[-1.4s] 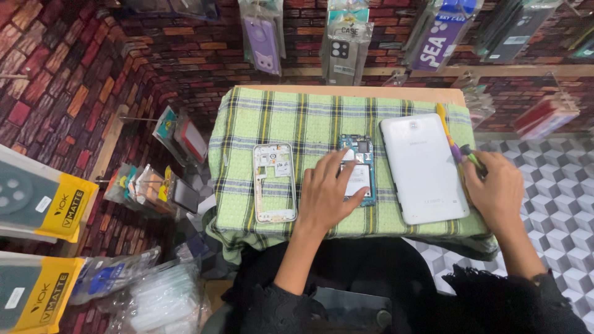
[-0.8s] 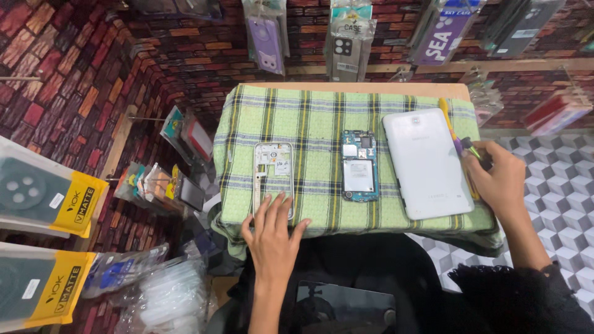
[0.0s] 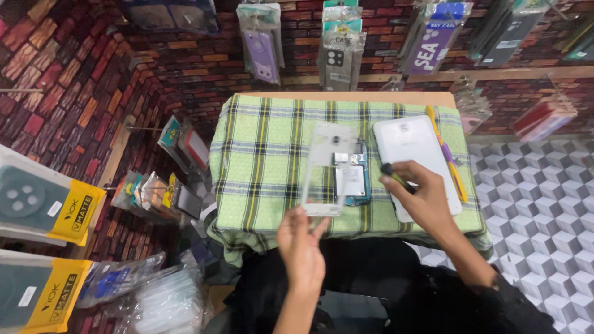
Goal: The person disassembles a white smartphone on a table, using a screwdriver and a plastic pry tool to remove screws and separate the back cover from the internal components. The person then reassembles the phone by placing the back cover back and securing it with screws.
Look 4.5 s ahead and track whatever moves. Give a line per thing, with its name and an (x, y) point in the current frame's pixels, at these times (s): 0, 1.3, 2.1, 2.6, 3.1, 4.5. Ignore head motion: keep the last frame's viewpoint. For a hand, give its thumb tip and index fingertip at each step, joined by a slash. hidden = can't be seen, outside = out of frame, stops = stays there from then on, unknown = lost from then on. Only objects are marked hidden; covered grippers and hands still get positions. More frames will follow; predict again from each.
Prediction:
white plastic phone midframe: (327, 169) (353, 170) (352, 172) (352, 172) (352, 172) (360, 179)
smartphone body with blue circuit board: (354, 173) (354, 173) (354, 173) (354, 173) (354, 173) (360, 185)
green and black screwdriver: (398, 178) (379, 165) (380, 167) (378, 167) (376, 167) (386, 150)
left hand: (298, 211)/(305, 207) (345, 202)/(332, 190) unknown
right hand: (385, 179)/(390, 169) (369, 169)/(376, 159) (370, 170)/(376, 162) (369, 171)/(375, 163) (368, 171)/(373, 165) (379, 152)/(374, 160)

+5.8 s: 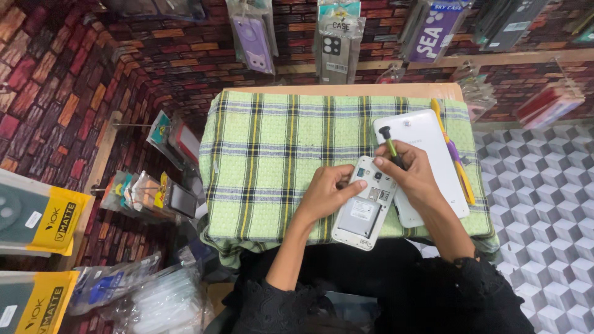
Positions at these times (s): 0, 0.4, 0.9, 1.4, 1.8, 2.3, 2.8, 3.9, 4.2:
white plastic phone midframe: (366, 202) (368, 203) (377, 209) (364, 171) (366, 174) (344, 149) (356, 140) (367, 163) (365, 168)
smartphone body with blue circuit board: (363, 208) (365, 209) (374, 214) (365, 178) (367, 180) (347, 155) (358, 147) (366, 169) (364, 175)
green and black screwdriver: (392, 148) (389, 147) (399, 146) (389, 149) (391, 156) (389, 157) (395, 151) (402, 151) (403, 157)
left hand: (365, 184)/(362, 187) (368, 187)/(366, 186) (376, 195)/(368, 196) (352, 163)/(353, 154) (356, 164)/(355, 161) (332, 152)/(336, 149) (356, 174)/(357, 164) (353, 169)/(355, 161) (352, 170)/(352, 164)
right hand: (376, 161)/(378, 154) (377, 162)/(378, 150) (378, 169)/(386, 149) (378, 163)/(377, 148) (376, 167)/(373, 155) (376, 173)/(374, 161) (378, 166)/(379, 156) (389, 161)/(385, 154) (384, 168)/(380, 154)

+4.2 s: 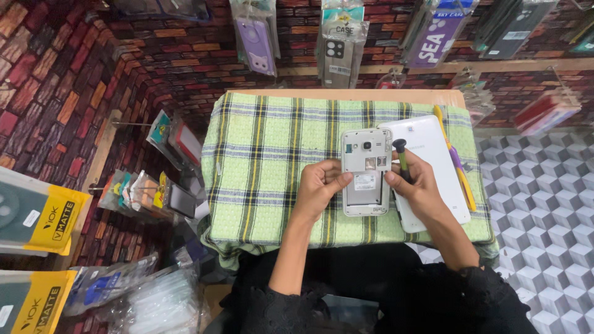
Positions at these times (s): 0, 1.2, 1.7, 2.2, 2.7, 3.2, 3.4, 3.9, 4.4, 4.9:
green and black screwdriver: (403, 161) (414, 154) (412, 159) (399, 167) (406, 168) (403, 175) (403, 175) (398, 181) (388, 189) (380, 194)
left hand: (352, 173)/(352, 168) (302, 147)/(300, 140) (307, 153)/(306, 148) (307, 153)/(306, 147) (346, 179)/(342, 165) (354, 192)/(353, 166) (355, 193)/(355, 167) (353, 189)/(353, 167) (354, 195)/(356, 182) (355, 194)/(356, 180)
right hand: (384, 172)/(380, 158) (411, 152)/(444, 128) (406, 158)/(443, 140) (382, 173)/(419, 152) (389, 175)/(437, 159) (388, 181)/(435, 163) (388, 182)/(435, 164) (388, 185)/(426, 167) (379, 195)/(411, 172) (373, 203)/(394, 187)

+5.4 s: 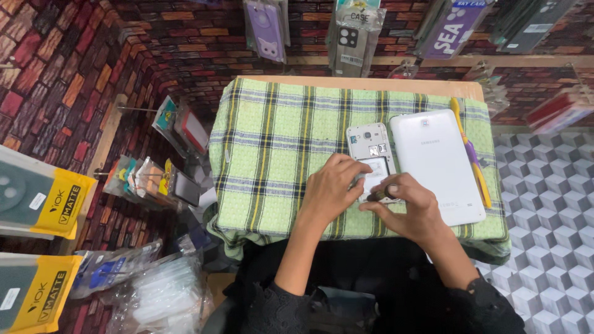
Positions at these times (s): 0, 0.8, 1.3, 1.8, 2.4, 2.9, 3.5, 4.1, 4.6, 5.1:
green and black screwdriver: (379, 192) (373, 177) (375, 184) (377, 184) (376, 185) (409, 187) (409, 184) (413, 198) stops
left hand: (363, 181)/(365, 172) (309, 152)/(304, 143) (307, 153)/(315, 136) (318, 142)/(316, 141) (340, 158)/(337, 154) (355, 179)/(351, 155) (356, 177)/(355, 153) (354, 165)/(354, 145) stops
right hand: (368, 201)/(392, 181) (367, 194)/(386, 168) (365, 195)/(389, 172) (369, 201)/(389, 179) (363, 193)/(395, 173) (385, 182)/(440, 190) (385, 181)/(436, 185) (395, 197)/(439, 195) (393, 200)/(432, 198) (391, 201)/(432, 198)

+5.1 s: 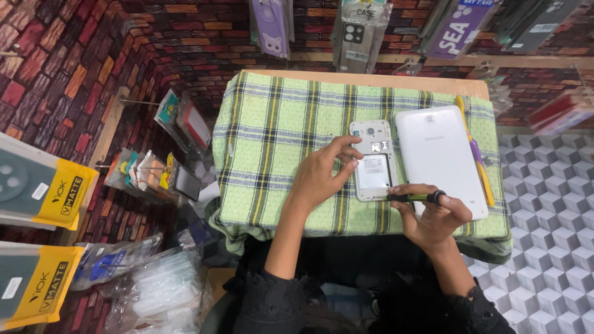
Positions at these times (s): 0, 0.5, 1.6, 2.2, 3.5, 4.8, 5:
green and black screwdriver: (413, 197) (406, 195) (399, 187) (400, 182) (400, 186) (421, 178) (417, 181)
left hand: (355, 162)/(357, 143) (354, 158)/(356, 142) (306, 135)/(304, 132) (312, 131)/(310, 131) (328, 141)/(324, 141) (363, 173)/(360, 155) (365, 175)/(362, 156)
right hand: (393, 199)/(434, 196) (396, 199)/(426, 193) (388, 191)/(417, 177) (387, 189)/(415, 169) (384, 194)/(418, 175) (397, 178)/(447, 180) (392, 180)/(437, 182)

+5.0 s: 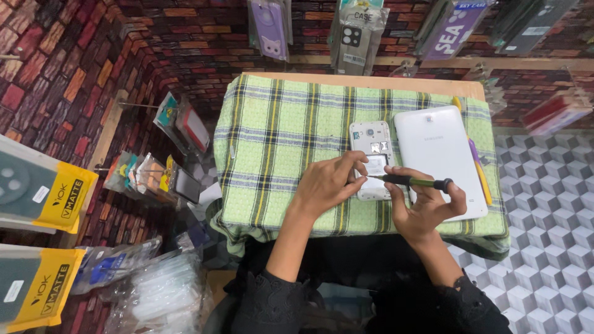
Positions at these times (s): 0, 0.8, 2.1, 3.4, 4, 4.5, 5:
green and black screwdriver: (415, 181) (426, 188) (411, 184) (411, 183) (404, 181) stops
left hand: (363, 176)/(361, 157) (367, 178)/(363, 156) (305, 141)/(303, 135) (325, 144)/(321, 145) stops
right hand: (391, 181)/(435, 181) (404, 190)/(449, 188) (405, 191)/(431, 169) (397, 189)/(432, 168) (394, 190)/(424, 169) (393, 189)/(432, 170) (394, 190)/(429, 167)

